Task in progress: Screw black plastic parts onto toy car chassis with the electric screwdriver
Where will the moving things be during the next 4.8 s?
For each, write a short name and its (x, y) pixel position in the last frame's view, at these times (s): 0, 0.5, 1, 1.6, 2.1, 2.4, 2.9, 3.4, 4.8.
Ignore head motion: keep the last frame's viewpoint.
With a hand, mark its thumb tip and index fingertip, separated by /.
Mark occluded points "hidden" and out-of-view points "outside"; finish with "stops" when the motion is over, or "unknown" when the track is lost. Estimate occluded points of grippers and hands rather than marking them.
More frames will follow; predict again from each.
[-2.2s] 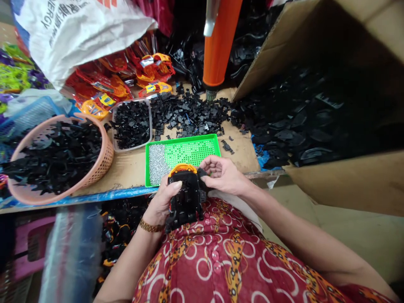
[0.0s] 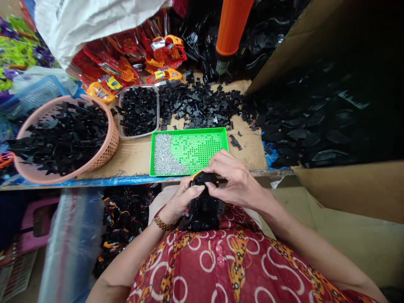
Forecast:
black and orange toy car chassis: (202, 205) (203, 206) (203, 213) (205, 215) (207, 220) (208, 220) (205, 217) (205, 216) (199, 190)
curved black plastic part: (206, 178) (209, 181) (207, 188) (210, 191) (210, 196) (210, 196) (207, 193) (209, 192) (200, 162)
right hand: (209, 179)/(205, 178) (210, 181)/(208, 182) (203, 188)/(210, 190) (210, 196)/(214, 184) (208, 203)/(215, 189) (207, 203)/(216, 188) (208, 198)/(216, 183) (211, 202)/(215, 184) (205, 159)/(208, 155)

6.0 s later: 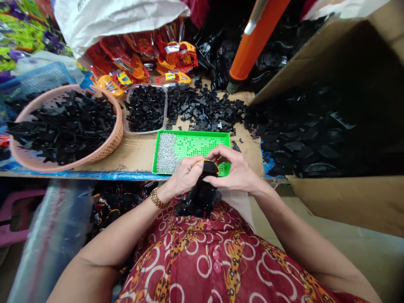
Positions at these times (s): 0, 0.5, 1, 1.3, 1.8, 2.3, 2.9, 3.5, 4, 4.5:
black and orange toy car chassis: (201, 192) (204, 207) (201, 215) (204, 217) (194, 219) (196, 220) (192, 212) (189, 207) (187, 201) (188, 196)
curved black plastic part: (210, 167) (210, 184) (205, 194) (206, 196) (195, 202) (198, 200) (196, 191) (195, 186) (191, 182) (192, 177)
orange electric screwdriver: (258, 35) (258, 35) (258, 35) (258, 35) (258, 35) (258, 35) (258, 35) outside hidden (276, 53)
left hand: (206, 164)/(199, 174) (209, 183)/(202, 193) (207, 193)/(201, 204) (208, 194)/(207, 207) (190, 197)/(201, 204) (196, 196)/(204, 204) (197, 183)/(192, 198) (194, 177)/(195, 194) (190, 173)/(192, 187) (192, 170)/(191, 182)
right hand: (207, 175)/(211, 164) (206, 191)/(212, 180) (207, 203)/(210, 189) (208, 204)/(212, 191) (200, 215)/(201, 194) (203, 208)/(205, 193) (201, 193)/(203, 181) (233, 45)/outside (238, 34)/(244, 35) (223, 100)/(230, 92)

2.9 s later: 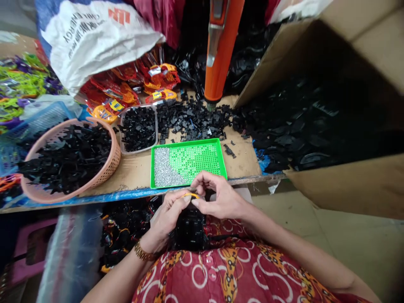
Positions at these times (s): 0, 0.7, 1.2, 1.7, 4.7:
black and orange toy car chassis: (190, 223) (187, 218) (184, 212) (186, 206) (192, 212)
curved black plastic part: (191, 201) (190, 197) (187, 193) (188, 188) (193, 189)
orange electric screwdriver: (222, 46) outside (225, 33) (225, 83) (192, 133)
left hand: (191, 194)/(190, 209) (188, 188)/(192, 204) (184, 184)/(189, 197) (187, 180)/(189, 192) (193, 183)/(188, 195)
right hand: (196, 202)/(196, 190) (199, 68)/(212, 27) (189, 70)/(200, 65) (196, 117)/(204, 108) (183, 152)/(183, 131)

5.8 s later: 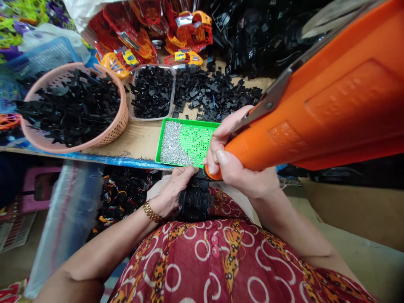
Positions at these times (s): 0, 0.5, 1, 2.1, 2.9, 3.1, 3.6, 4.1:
black and orange toy car chassis: (194, 198) (194, 194) (194, 190) (194, 189) (194, 190) (192, 191) stops
orange electric screwdriver: hidden hidden (312, 67) (284, 71) (292, 64) (342, 32) hidden hidden

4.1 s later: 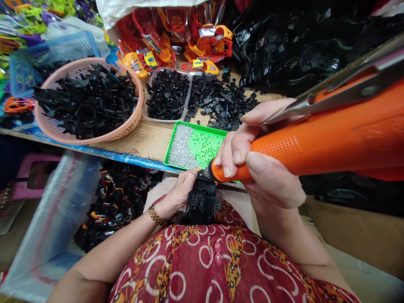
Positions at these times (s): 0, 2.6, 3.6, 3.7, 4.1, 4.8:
black and orange toy car chassis: (201, 200) (203, 198) (214, 185) (215, 186) (202, 196) (212, 212)
curved black plastic part: (205, 177) (208, 176) (211, 170) (211, 169) (212, 167) (218, 187)
orange electric screwdriver: hidden (376, 103) (359, 93) (355, 93) (379, 68) (331, 37)
left hand: (200, 173)/(200, 183) (203, 169)/(210, 175) (206, 155)/(218, 154) (207, 156)/(217, 156) (212, 161)/(217, 158) (225, 193)/(221, 194)
right hand: (242, 162)/(234, 109) (277, 126)/(294, 93) (283, 111)/(296, 97) (281, 111)/(294, 98) (297, 96)/(312, 69) (222, 197)/(224, 189)

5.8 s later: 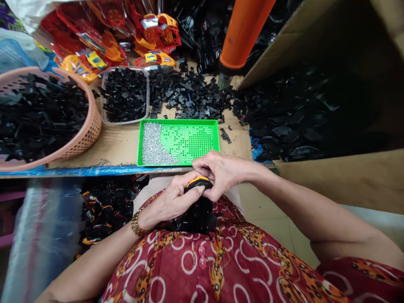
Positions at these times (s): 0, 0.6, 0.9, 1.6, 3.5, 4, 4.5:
black and orange toy car chassis: (196, 207) (199, 209) (200, 210) (194, 203) (189, 185) (197, 189) (200, 186)
left hand: (202, 187)/(204, 195) (205, 189)/(203, 199) (204, 191)/(202, 200) (189, 179)/(197, 185) unknown
right hand: (207, 191)/(210, 177) (208, 194)/(212, 179) (209, 194)/(211, 179) (198, 185)/(203, 172) (184, 157)/(203, 158) (192, 159)/(212, 162) (201, 160)/(217, 166)

